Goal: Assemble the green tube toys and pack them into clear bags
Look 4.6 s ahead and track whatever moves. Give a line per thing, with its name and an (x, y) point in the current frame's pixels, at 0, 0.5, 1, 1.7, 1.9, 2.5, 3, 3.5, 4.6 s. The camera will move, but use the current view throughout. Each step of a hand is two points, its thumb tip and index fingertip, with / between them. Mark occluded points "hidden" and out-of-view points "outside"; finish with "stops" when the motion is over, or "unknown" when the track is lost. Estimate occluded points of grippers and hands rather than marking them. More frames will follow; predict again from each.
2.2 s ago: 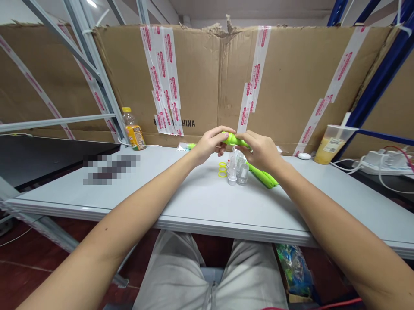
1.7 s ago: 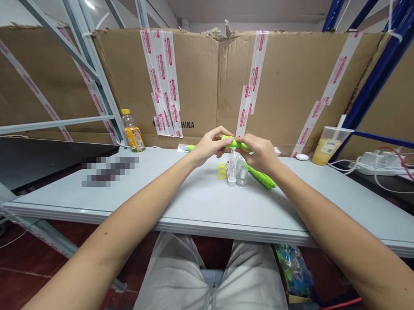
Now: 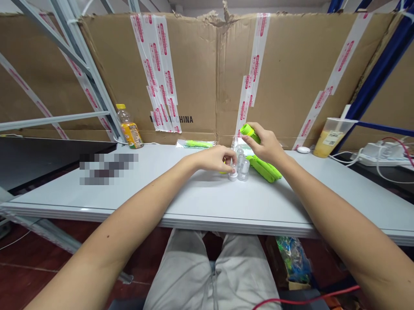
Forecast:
green toy handle: (253, 135) (249, 144) (250, 143) (257, 138) (256, 137) (251, 143) (249, 145) (249, 145) (246, 148)
small white toy insert: (233, 171) (230, 137) (236, 136) (247, 131) (246, 131) (237, 138) (235, 141) (235, 141) (235, 145)
clear plastic toy cap: (243, 169) (243, 169) (243, 169) (244, 169) (244, 163) (226, 135) (229, 139) (229, 140) (230, 142)
left hand: (234, 172)/(235, 167) (224, 133)/(219, 132) (240, 144)/(233, 137) (244, 170)/(247, 163) (243, 159)/(238, 155) (221, 129)/(214, 132) (225, 136)/(221, 134) (233, 141)/(227, 137) (234, 137)/(224, 146)
right hand: (244, 137)/(244, 129) (240, 146)/(241, 143) (239, 143)/(238, 138) (247, 136)/(246, 132) (247, 136)/(247, 132) (242, 144)/(241, 141) (238, 149)/(238, 139) (237, 147)/(238, 142) (235, 152)/(239, 147)

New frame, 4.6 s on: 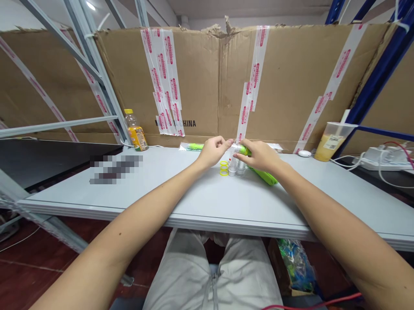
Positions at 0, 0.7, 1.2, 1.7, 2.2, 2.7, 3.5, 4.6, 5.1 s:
small white toy insert: (236, 148) (237, 142) (234, 143) (232, 141) hidden hidden hidden hidden hidden
left hand: (234, 140)/(225, 149) (236, 142)/(231, 139) (235, 139)/(228, 144) (234, 142)/(228, 140) (234, 139)/(228, 144) (235, 140)/(227, 145) (236, 142)/(228, 145) (235, 159)/(232, 152) (232, 154)/(229, 149)
right hand: (236, 155)/(239, 150) (239, 151)/(242, 144) (241, 154)/(242, 141) (241, 152)/(246, 147) (238, 150)/(244, 148) (238, 152)/(243, 148) (239, 151)/(241, 144) (239, 158)/(247, 158) (239, 154)/(240, 150)

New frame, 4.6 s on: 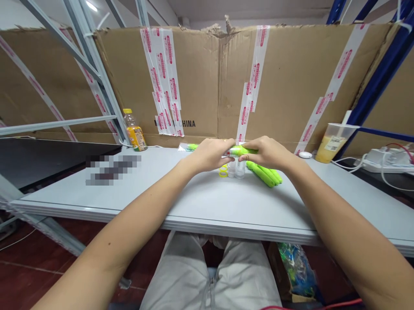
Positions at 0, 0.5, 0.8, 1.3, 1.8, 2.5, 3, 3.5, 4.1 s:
green toy handle: (245, 152) (242, 149) (243, 150) (240, 150) (242, 147) (216, 134) (218, 138) (223, 139) (223, 139)
clear plastic toy cap: (227, 152) hidden hidden hidden hidden (196, 140) (199, 143) (203, 143) (203, 143)
left hand: (234, 160)/(231, 153) (232, 155)/(229, 150) (235, 153)/(233, 147) (232, 155)/(232, 149) (233, 153)/(233, 144) (204, 144)/(202, 138) (206, 147)/(206, 141) (210, 148)/(209, 142) (210, 148)/(210, 142)
right hand: (238, 159)/(247, 159) (238, 155)/(240, 150) (237, 156)/(248, 160) (239, 155)/(236, 146) (241, 154)/(237, 144) (262, 142)/(259, 140) (259, 152)/(257, 144) (258, 154)/(261, 143) (260, 156)/(260, 147)

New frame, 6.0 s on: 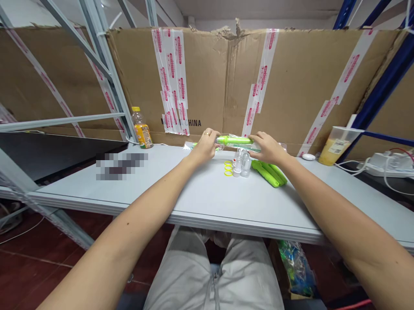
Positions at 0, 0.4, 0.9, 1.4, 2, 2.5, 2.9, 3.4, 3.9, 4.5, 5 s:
green toy handle: (235, 140) (237, 139) (238, 139) (239, 139) (241, 140) (242, 141) (243, 142) (243, 143) (243, 143) (246, 144) (248, 138)
clear plastic toy cap: (215, 139) (217, 138) (217, 137) (217, 138) (219, 139) (221, 139) (221, 140) (221, 141) (222, 141) (225, 141) (227, 137)
left hand: (217, 144)/(221, 137) (220, 143)/(222, 135) (220, 141)/(219, 134) (222, 143)/(220, 135) (223, 145)/(221, 138) (227, 145)/(224, 139) (227, 146)/(223, 139) (226, 147)/(223, 139) (227, 147)/(224, 139) (233, 148)/(228, 139) (223, 134)/(224, 134)

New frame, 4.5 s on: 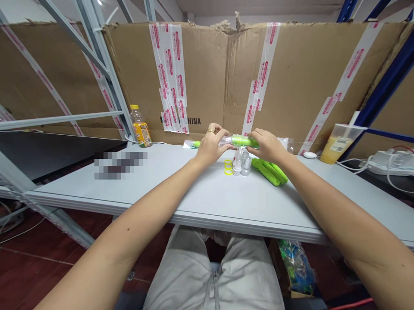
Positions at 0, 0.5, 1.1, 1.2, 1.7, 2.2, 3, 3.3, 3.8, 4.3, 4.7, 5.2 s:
green toy handle: (246, 142) (248, 137) (250, 142) (250, 142) (250, 142) (249, 142) (249, 141) (245, 171) (236, 180) stops
clear plastic toy cap: (225, 139) (227, 135) (232, 141) (233, 140) (236, 140) (236, 139) (235, 134) (236, 138) (237, 146) stops
clear packaging bag: (256, 143) (257, 139) (254, 143) (254, 143) (254, 143) (250, 142) (245, 140) (243, 164) (236, 173) stops
left hand: (233, 146)/(228, 138) (223, 133)/(224, 132) (230, 138)/(232, 140) (230, 139)/(232, 140) (233, 142)/(230, 139) (232, 138)/(233, 137) (231, 127)/(232, 129) (236, 132)/(231, 131) (240, 141)/(237, 140) (236, 139)/(233, 140) stops
right hand: (249, 147)/(246, 140) (252, 143)/(251, 138) (248, 148)/(246, 139) (248, 148)/(246, 139) (248, 148)/(246, 138) (245, 147)/(244, 138) (239, 145)/(245, 140) (226, 149)/(237, 143) (239, 138)/(243, 143) (242, 139)/(244, 142) stops

